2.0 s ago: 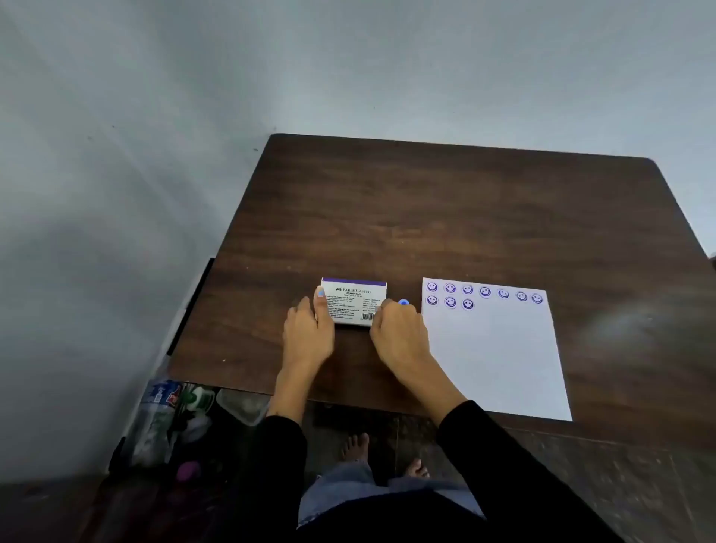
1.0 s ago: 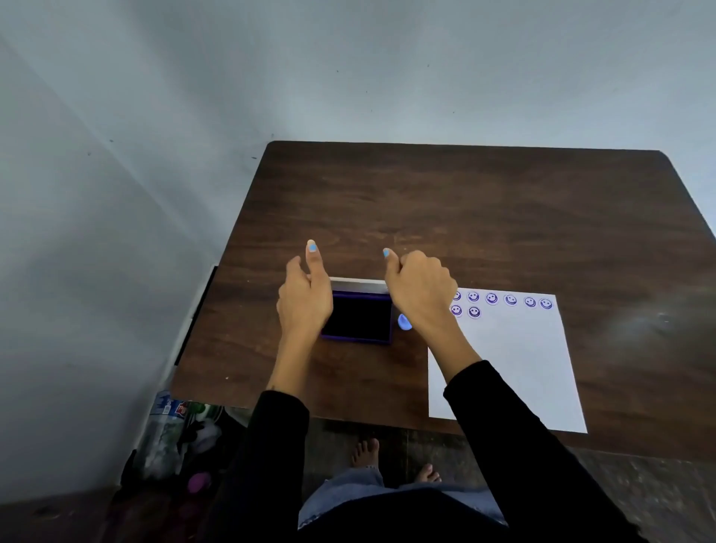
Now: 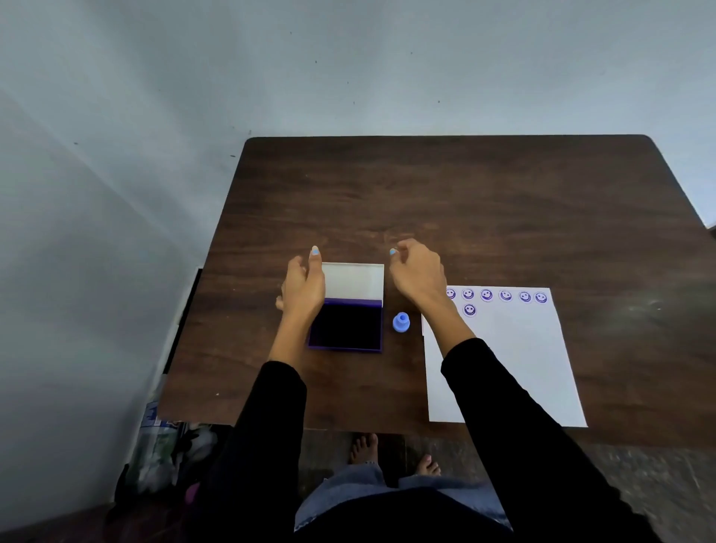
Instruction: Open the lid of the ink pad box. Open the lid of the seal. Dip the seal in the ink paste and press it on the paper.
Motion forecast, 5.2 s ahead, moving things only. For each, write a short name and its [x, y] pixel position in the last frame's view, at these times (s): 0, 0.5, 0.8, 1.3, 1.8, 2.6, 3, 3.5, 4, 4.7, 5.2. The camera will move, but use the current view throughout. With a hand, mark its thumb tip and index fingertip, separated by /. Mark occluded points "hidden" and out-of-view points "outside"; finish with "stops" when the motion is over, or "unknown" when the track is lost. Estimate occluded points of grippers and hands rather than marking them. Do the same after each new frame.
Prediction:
small blue seal stamp: [402, 321] [402, 325] [393, 305] [405, 304] [403, 302] [412, 304] [433, 284] [435, 277] [407, 282] [383, 296] [354, 322]
round blue seal cap: [401, 327] [399, 328] [388, 307] [396, 302] [394, 303] [402, 310] [407, 315] [408, 330] stops
left hand: [311, 247]/[300, 258] [357, 304]/[337, 283] [392, 317]/[376, 290] [401, 311]/[391, 295] [399, 309]/[389, 297] [407, 314]/[397, 302] [410, 319]/[400, 300] [404, 339]/[395, 321] [367, 357]/[294, 318] [369, 352]/[305, 313] [366, 351]/[311, 312]
right hand: [395, 250]/[398, 246] [401, 329]/[400, 308] [396, 297]/[399, 294] [401, 288]/[407, 294] [406, 297]/[403, 287] [414, 302]/[408, 287] [435, 286]/[433, 268] [440, 276]/[436, 261] [413, 274]/[400, 273] [387, 294]/[380, 285] [354, 318]/[355, 302]

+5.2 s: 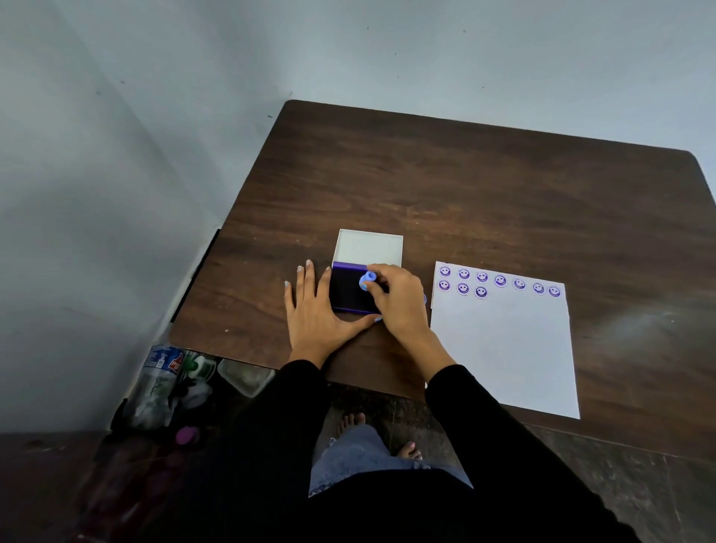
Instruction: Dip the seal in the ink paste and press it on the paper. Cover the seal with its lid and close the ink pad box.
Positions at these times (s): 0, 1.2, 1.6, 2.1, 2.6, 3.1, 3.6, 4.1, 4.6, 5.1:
small blue seal stamp: [368, 280] [425, 246] [527, 280] [515, 287] [506, 291] [503, 291] [505, 291] [552, 278] [593, 276] [569, 267]
left hand: [375, 312]/[326, 270] [387, 296]/[352, 265] [423, 301]/[418, 285] [459, 319]/[443, 259] [459, 317]/[444, 259] [458, 317]/[444, 258] [459, 317]/[444, 258] [461, 319]/[446, 258] [429, 316]/[412, 286] [419, 300]/[412, 289]
right hand: [368, 280]/[370, 265] [428, 249]/[434, 239] [531, 274]/[539, 273] [512, 284]/[525, 281] [501, 290]/[516, 285] [499, 290]/[513, 285] [496, 289]/[508, 286] [551, 271]/[561, 274] [591, 271]/[599, 274] [566, 262]/[576, 266]

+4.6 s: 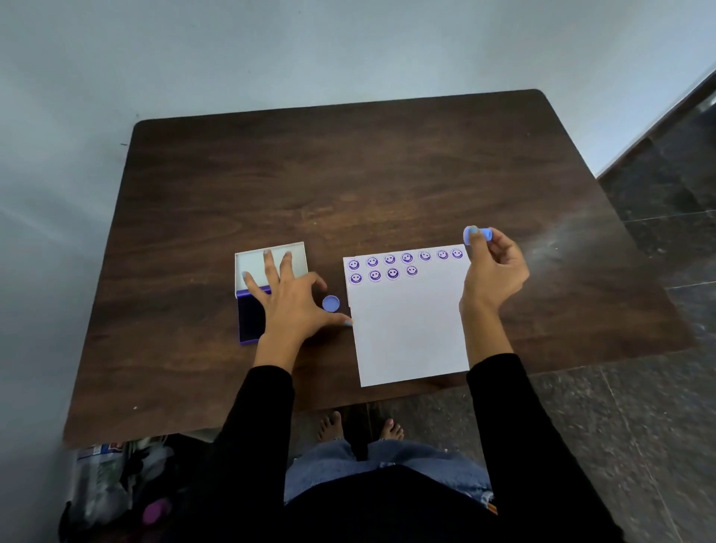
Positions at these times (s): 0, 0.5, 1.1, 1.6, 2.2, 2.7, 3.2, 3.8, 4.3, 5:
purple ink pad box with white hinged lid: [266, 290] [266, 290] [266, 290] [266, 290] [266, 290] [266, 290] [266, 290] [269, 290] [264, 288] [261, 322]
small blue seal stamp: [478, 235] [456, 234] [320, 263] [319, 268] [315, 268] [320, 279] [329, 291] stops
round blue seal cap: [331, 302] [329, 300] [310, 281] [309, 278] [307, 274] [318, 287] [329, 297] stops
left hand: [348, 316]/[324, 292] [334, 304]/[325, 295] [315, 278]/[304, 272] [311, 273]/[302, 265] [310, 275]/[296, 264] [301, 290]/[290, 266] [238, 261]/[231, 260] [219, 239]/[241, 268] [207, 230]/[231, 256] [196, 264]/[216, 313]
right hand: [474, 231]/[482, 232] [451, 230]/[460, 230] [319, 262]/[324, 252] [317, 268]/[320, 255] [312, 268]/[313, 258] [319, 280]/[319, 269] [323, 297]/[322, 264] [292, 261]/[304, 231] [282, 231]/[303, 223] [314, 295]/[306, 303]

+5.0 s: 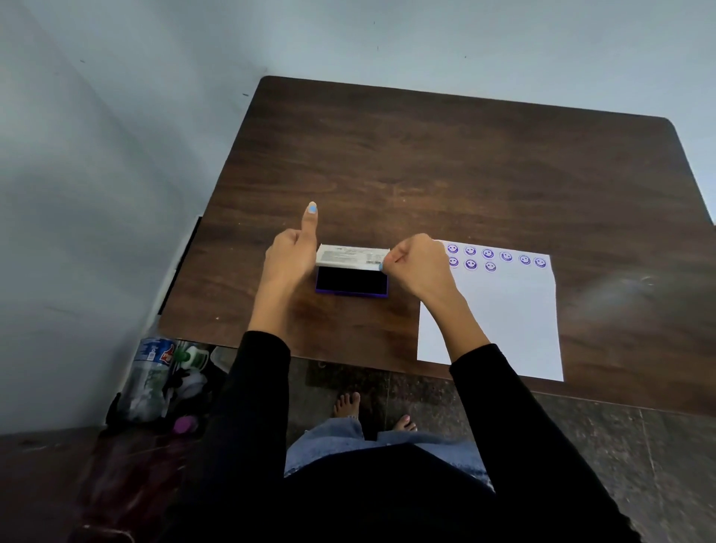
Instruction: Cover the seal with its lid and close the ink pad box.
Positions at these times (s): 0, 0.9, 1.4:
left hand: [310, 203]/[311, 252] [330, 249]/[328, 270] [331, 238]/[327, 248]
right hand: [398, 261]/[387, 267] [387, 287]/[387, 287] [407, 271]/[405, 255]

